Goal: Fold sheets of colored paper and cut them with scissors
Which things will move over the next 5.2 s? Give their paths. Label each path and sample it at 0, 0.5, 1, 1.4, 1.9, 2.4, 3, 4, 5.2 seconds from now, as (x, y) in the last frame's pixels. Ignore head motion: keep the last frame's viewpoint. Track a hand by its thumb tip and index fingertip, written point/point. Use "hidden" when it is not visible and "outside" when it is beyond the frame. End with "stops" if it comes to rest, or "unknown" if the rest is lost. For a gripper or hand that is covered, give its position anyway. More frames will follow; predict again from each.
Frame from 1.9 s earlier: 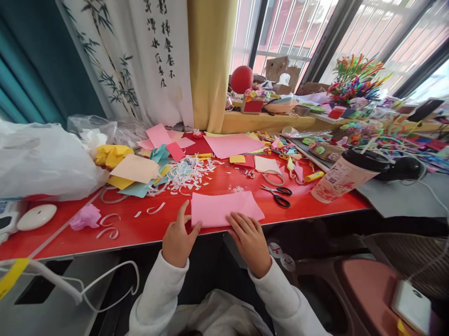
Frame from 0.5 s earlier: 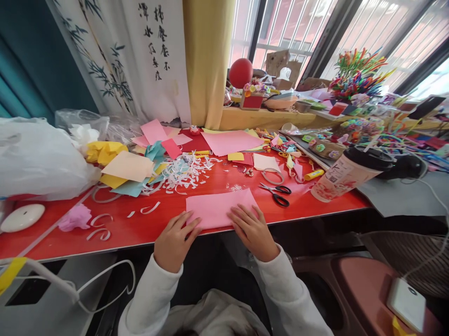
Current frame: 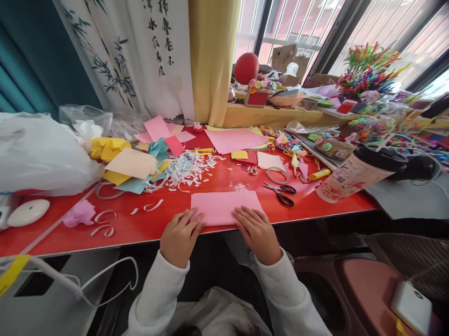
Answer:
pink paper sheet: (226, 207) (228, 210) (228, 214) (229, 212) (228, 212) (227, 212) (224, 207) (220, 202) (225, 195)
left hand: (203, 222)/(204, 212) (201, 221)/(196, 210) (197, 231)/(198, 219) (197, 228)/(199, 217) (198, 228)/(198, 216) (197, 226)/(198, 215) (196, 220)/(197, 210) (228, 219)/(234, 208) (200, 184)/(193, 181)
right hand: (238, 222)/(232, 212) (240, 226)/(233, 217) (237, 232)/(232, 221) (226, 235)/(219, 223) (230, 230)/(226, 218) (247, 219)/(240, 209) (243, 215)/(236, 205) (245, 186)/(244, 188) (258, 185)/(259, 184)

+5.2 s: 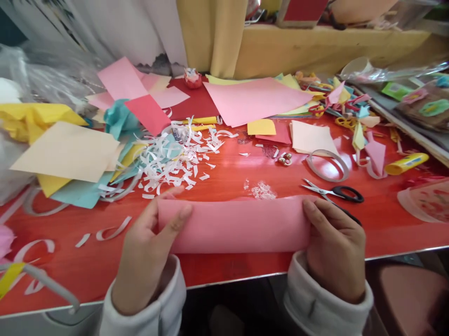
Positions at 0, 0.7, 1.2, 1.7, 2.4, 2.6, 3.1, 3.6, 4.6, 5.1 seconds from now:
left hand: (185, 204)/(175, 190) (183, 208)/(175, 201) (184, 206)/(177, 205) (182, 211)/(177, 189) (269, 261)/(280, 246) (273, 267)/(279, 250) (275, 269)/(278, 257) (269, 260)/(275, 256) (269, 258)/(273, 253) (267, 256)/(272, 250)
right hand: (304, 203)/(305, 200) (303, 200)/(305, 193) (304, 199)/(304, 195) (294, 197)/(288, 195) (291, 194)/(281, 195) (289, 193)/(279, 193) (348, 244)/(330, 221) unknown

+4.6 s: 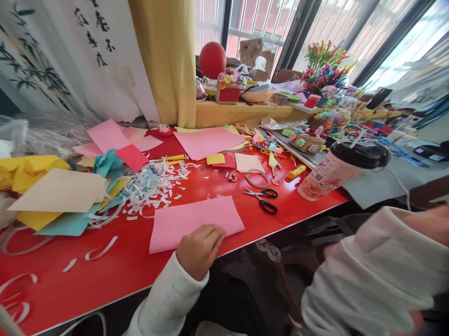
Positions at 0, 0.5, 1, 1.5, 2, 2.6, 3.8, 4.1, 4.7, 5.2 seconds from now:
pink paper sheet: (196, 223) (197, 223) (197, 223) (198, 223) (197, 222) (197, 221) (200, 229) (199, 237) (228, 265) (226, 276)
left hand: (221, 234)/(226, 233) (221, 235)/(226, 233) (225, 240)/(231, 234) (224, 240)/(231, 233) (226, 241)/(231, 234) (216, 248)/(222, 238) (147, 279)/(159, 254) (155, 282)/(156, 267) (208, 288)/(198, 247) (206, 249)/(204, 254)

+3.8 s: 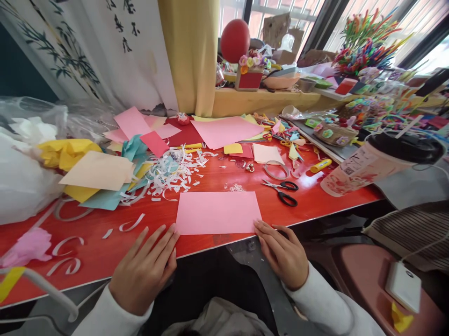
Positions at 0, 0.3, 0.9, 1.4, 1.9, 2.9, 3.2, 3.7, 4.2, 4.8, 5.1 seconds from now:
pink paper sheet: (218, 213) (218, 220) (248, 247) (247, 256) (246, 256) (241, 252) (244, 270) (255, 274) (259, 275) (244, 279) (240, 266)
left hand: (171, 252)/(181, 232) (178, 255)/(178, 242) (231, 265)/(219, 228) (229, 230)/(225, 235) (224, 225)/(220, 237) (220, 218)/(209, 235) (220, 223)/(210, 239) (250, 231)/(247, 213) (265, 239)/(256, 246) (246, 224)/(239, 232) (240, 216)/(235, 223)
right hand: (261, 238)/(251, 229) (275, 245)/(269, 237) (265, 245)/(257, 250) (262, 228)/(261, 240) (259, 229)/(260, 242) (262, 208)/(259, 221) (264, 206)/(257, 211) (261, 228)/(254, 227) (260, 251)/(249, 250) (249, 253)/(248, 259) (246, 255)/(249, 259)

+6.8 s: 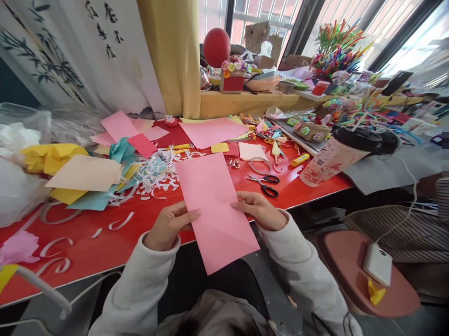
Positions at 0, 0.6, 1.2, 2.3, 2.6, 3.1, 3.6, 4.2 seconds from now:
pink paper sheet: (216, 211) (223, 210) (228, 214) (229, 229) (230, 247) (240, 234) (235, 238) (225, 272)
left hand: (205, 209)/(205, 202) (195, 212)/(198, 200) (198, 223)/(216, 210) (211, 210)/(212, 212) (221, 221)/(216, 231) (227, 227)/(224, 233) (221, 235)/(223, 242) (229, 246)/(219, 258)
right hand: (232, 204)/(223, 198) (246, 206)/(240, 199) (248, 201)/(238, 199) (240, 208)/(237, 216) (238, 225)/(236, 208) (232, 200)/(240, 207) (237, 203)/(245, 210) (220, 243)/(228, 252)

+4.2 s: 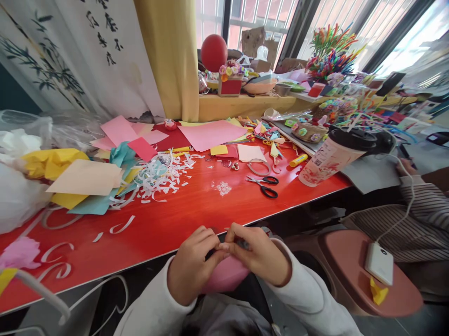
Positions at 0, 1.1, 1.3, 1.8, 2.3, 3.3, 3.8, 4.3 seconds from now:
pink paper sheet: (227, 273) (227, 248) (224, 259) (224, 249) (230, 239) (209, 223) (206, 222) (197, 222)
left hand: (230, 248)/(220, 260) (217, 239)/(205, 254) (211, 231)/(198, 252) (208, 230)/(202, 247) (199, 236)/(200, 228) (204, 246)/(210, 239) (204, 246)/(210, 223) (156, 265)/(159, 250)
right hand: (221, 244)/(229, 253) (244, 227)/(242, 227) (239, 231)/(237, 232) (237, 222)/(236, 228) (251, 224)/(249, 228) (221, 245)/(211, 227) (226, 230)/(214, 232) (266, 199)/(263, 200)

